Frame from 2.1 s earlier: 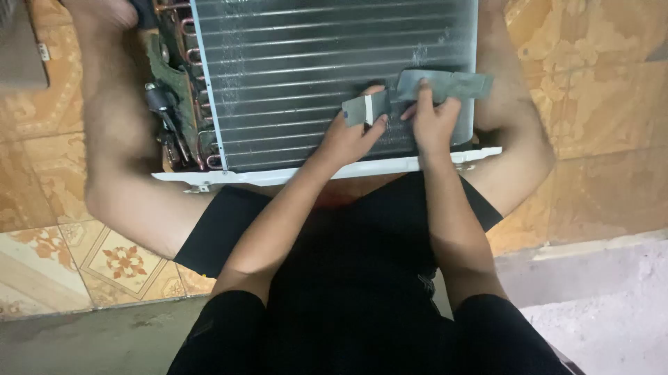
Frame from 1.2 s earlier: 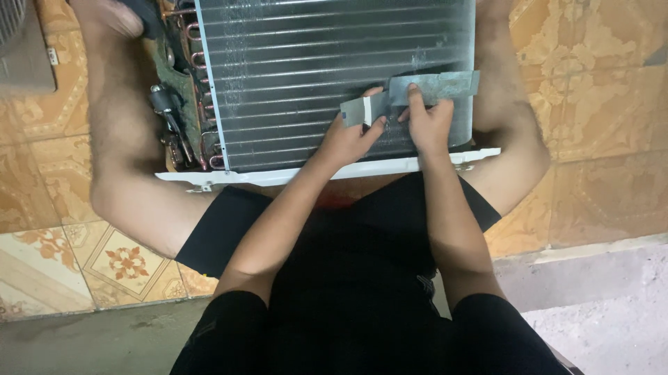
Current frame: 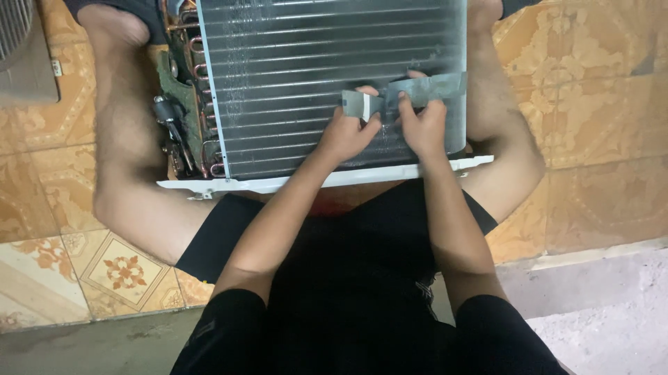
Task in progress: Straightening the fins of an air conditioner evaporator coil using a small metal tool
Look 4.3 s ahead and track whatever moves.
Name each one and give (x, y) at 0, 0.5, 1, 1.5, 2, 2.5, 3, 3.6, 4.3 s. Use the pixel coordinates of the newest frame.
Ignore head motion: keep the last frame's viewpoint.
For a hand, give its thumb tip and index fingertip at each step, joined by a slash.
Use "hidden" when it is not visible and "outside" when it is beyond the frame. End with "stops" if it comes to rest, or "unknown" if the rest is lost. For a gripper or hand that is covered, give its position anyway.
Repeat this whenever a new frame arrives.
left hand: (372, 119)/(377, 96) (371, 109)/(369, 89) (376, 110)/(374, 93) (382, 104)/(376, 109) (372, 107)/(373, 86) (374, 106)/(375, 87) (375, 110)/(373, 93) stops

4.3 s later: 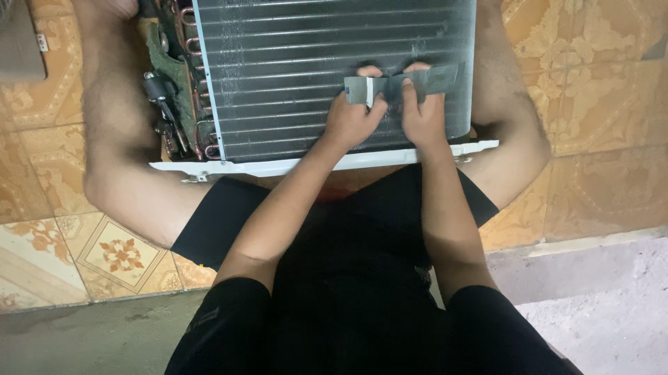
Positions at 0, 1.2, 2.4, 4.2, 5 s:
grey metal strip with white band: (367, 91) (368, 91) (384, 105) hidden (298, 99)
plain bent grey metal strip: (428, 81) (436, 80) (441, 75) (447, 84) (391, 79)
left hand: (377, 98)/(378, 73) (385, 98)/(378, 74) (405, 117)/(403, 89) outside (312, 103)/(322, 80)
right hand: (408, 83)/(405, 73) (414, 79)/(407, 74) (418, 79)/(419, 70) (414, 97)/(419, 89) (389, 100)/(388, 55)

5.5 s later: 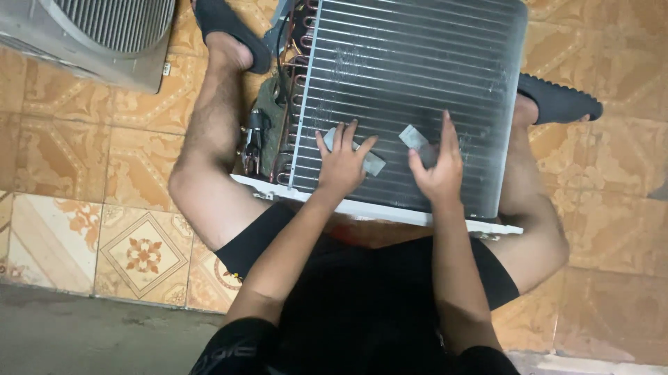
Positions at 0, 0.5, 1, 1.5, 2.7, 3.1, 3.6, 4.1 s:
grey metal strip with white band: (354, 151) (355, 149) (356, 149) (355, 150) (353, 149) (356, 149) (359, 145) (258, 124)
plain bent grey metal strip: (426, 148) (426, 148) (426, 147) (425, 146) (425, 145) (426, 140) (426, 138) (377, 106)
left hand: (361, 170)/(373, 139) (363, 163)/(375, 141) (362, 163)/(374, 142) (362, 166)/(374, 141) (360, 165)/(372, 139) (361, 165)/(373, 137) (365, 155)/(373, 135) (252, 116)/(251, 92)
right hand: (409, 152)/(444, 114) (397, 161)/(397, 142) (392, 161)/(396, 147) (395, 159)/(397, 146) (413, 152)/(428, 132) (414, 149)/(429, 131) (417, 144)/(428, 131) (378, 104)/(366, 91)

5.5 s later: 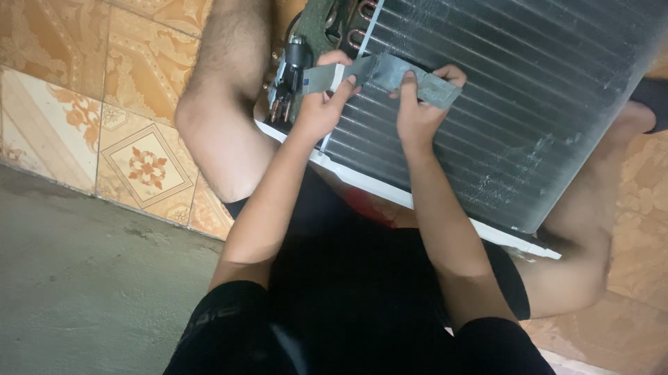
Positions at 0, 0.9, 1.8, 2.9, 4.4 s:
grey metal strip with white band: (336, 76) (341, 95) (353, 141) (362, 130) (386, 122)
plain bent grey metal strip: (416, 82) (414, 86) (417, 86) (421, 84) (473, 145)
left hand: (352, 81)/(350, 63) (353, 97)/(358, 77) (358, 141)/(371, 125) (355, 160)/(378, 125) (387, 108)/(400, 86)
right hand: (409, 75)/(434, 71) (407, 73)/(432, 79) (426, 75)/(438, 68) (450, 79)/(448, 60) (459, 141)/(489, 123)

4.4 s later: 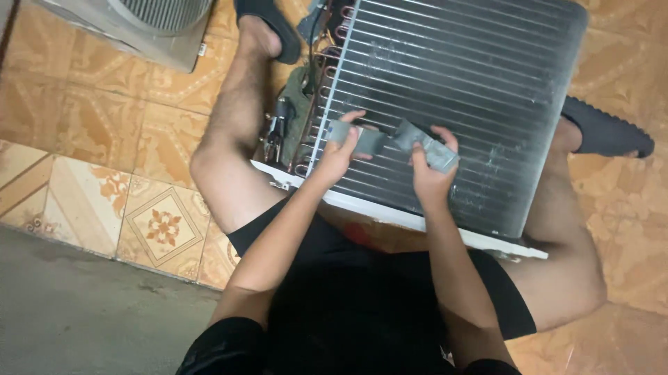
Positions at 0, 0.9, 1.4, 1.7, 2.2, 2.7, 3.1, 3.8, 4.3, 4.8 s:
grey metal strip with white band: (355, 138) (360, 139) (330, 87) (334, 81) (339, 85) (339, 91) (364, 137) (359, 132) (359, 131) (355, 138)
plain bent grey metal strip: (426, 147) (421, 147) (424, 100) (398, 81) (389, 80) (476, 85) (462, 113) (464, 114) stops
left hand: (352, 126)/(362, 110) (366, 134)/(375, 118) (339, 81)/(345, 65) (342, 75)/(350, 72) (349, 80)/(355, 75) (352, 96)/(351, 90) (380, 139)/(366, 146) (369, 142)/(365, 145) (368, 139)/(367, 145) (365, 150)/(364, 148)
right hand: (415, 145)/(434, 128) (404, 147)/(411, 133) (408, 106)/(412, 89) (377, 95)/(394, 72) (368, 99)/(383, 72) (454, 105)/(460, 98) (440, 130)/(474, 122) (446, 131)/(473, 118) (446, 131)/(472, 118) (446, 135)/(467, 120)

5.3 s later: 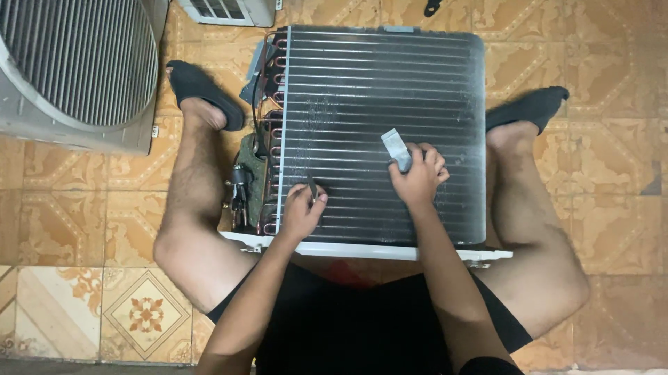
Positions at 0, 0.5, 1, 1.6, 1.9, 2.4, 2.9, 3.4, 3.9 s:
grey metal strip with white band: (312, 192) (312, 184) (321, 190) (321, 190) (325, 186) (308, 170) (316, 191) (321, 187) (341, 190)
left hand: (324, 198)/(324, 198) (320, 189)/(321, 193) (330, 194)/(324, 195) (334, 193)/(323, 201) (335, 191)/(327, 197) (328, 172)/(326, 186) (322, 209)/(311, 186) (321, 206)/(313, 183) (336, 210)/(332, 186)
right hand: (394, 166)/(406, 147) (392, 163)/(405, 146) (394, 163)/(407, 149) (395, 163)/(408, 150) (395, 161)/(411, 147) (389, 165)/(410, 146) (349, 260)/(357, 242) (337, 263)/(357, 249) (340, 268)/(354, 252)

